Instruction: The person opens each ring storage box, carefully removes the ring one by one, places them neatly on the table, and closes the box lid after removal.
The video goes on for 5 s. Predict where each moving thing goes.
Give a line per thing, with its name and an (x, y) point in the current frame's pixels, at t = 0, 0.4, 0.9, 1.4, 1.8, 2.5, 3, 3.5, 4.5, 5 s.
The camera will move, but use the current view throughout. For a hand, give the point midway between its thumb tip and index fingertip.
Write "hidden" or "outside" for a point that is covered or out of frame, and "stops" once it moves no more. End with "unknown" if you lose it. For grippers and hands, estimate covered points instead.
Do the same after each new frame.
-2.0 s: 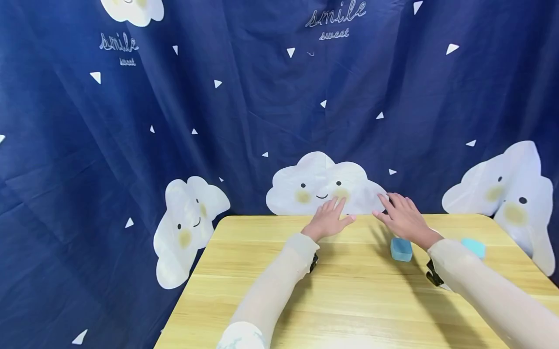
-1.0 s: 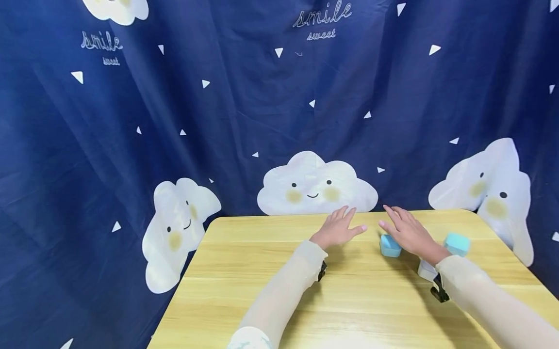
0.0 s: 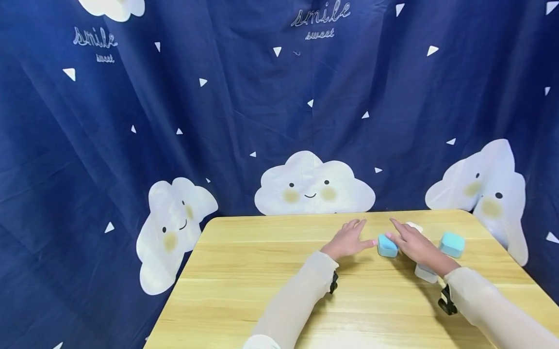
light blue ring box: (388, 246) (388, 246) (388, 246) (389, 246) (389, 245) (388, 246) (383, 247) (374, 249) (356, 253) (349, 254)
left hand: (371, 230) (374, 233) (381, 237) (385, 241) (386, 244) (386, 245) (380, 245) (371, 248) (354, 253) (347, 255)
right hand: (390, 226) (390, 230) (391, 236) (391, 241) (391, 245) (391, 246) (384, 247) (377, 247) (359, 251) (352, 253)

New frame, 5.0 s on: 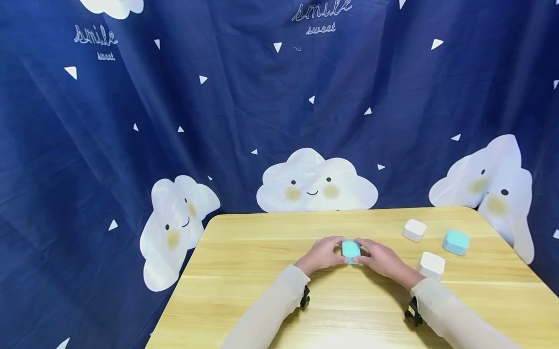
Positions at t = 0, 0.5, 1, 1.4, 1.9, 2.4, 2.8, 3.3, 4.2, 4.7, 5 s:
light blue ring box: (351, 252) (346, 254) (341, 256) (337, 259) stops
left hand: (349, 253) (344, 254) (339, 258) (335, 261) stops
right hand: (354, 250) (348, 253) (343, 255) (339, 257) (337, 259) (336, 257) stops

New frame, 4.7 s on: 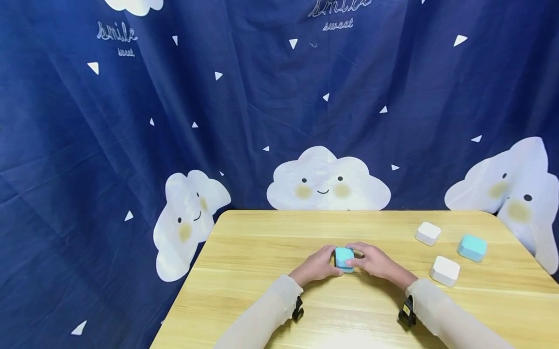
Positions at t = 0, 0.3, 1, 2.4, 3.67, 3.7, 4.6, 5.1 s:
right hand: (345, 255) (344, 256) (345, 252) (346, 242) (346, 261) stops

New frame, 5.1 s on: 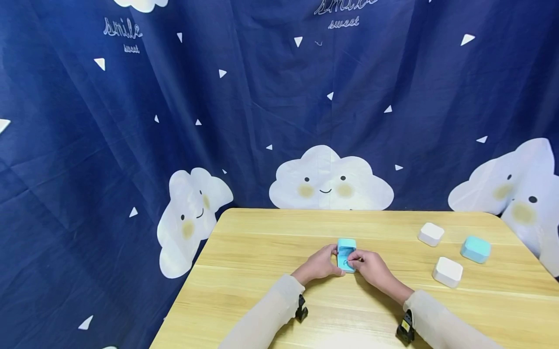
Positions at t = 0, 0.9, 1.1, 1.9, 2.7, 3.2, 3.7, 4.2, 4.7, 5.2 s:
thin metal ring: (347, 263) (349, 260) (348, 260) (346, 274) (348, 291) stops
right hand: (348, 263) (351, 259) (351, 259) (349, 275) (348, 292) (347, 293) (348, 291) (348, 286) (353, 275) (358, 255)

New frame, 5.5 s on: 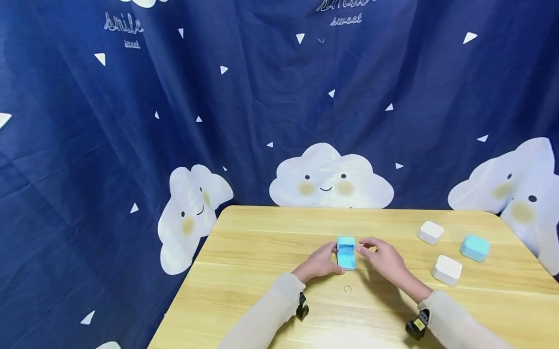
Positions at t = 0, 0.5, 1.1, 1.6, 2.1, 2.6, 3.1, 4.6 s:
right hand: (358, 245) (356, 233) (346, 236) (346, 239) (346, 240) (346, 242) (346, 243) (348, 247)

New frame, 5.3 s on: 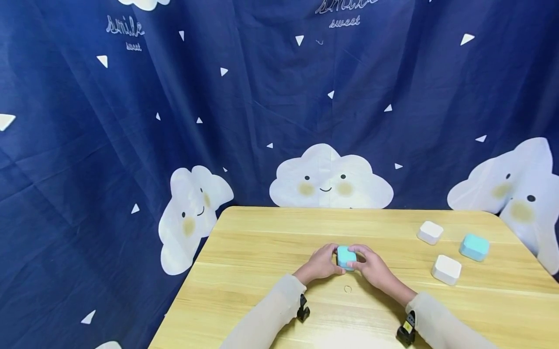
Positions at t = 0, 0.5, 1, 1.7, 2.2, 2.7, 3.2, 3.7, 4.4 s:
left hand: (343, 262) (344, 262) (344, 261) (340, 250) (354, 237) (373, 234) (395, 238) (413, 243) (443, 267)
right hand: (348, 258) (348, 259) (347, 259) (355, 258) (371, 254) (390, 250) (415, 249) (434, 251) (457, 264)

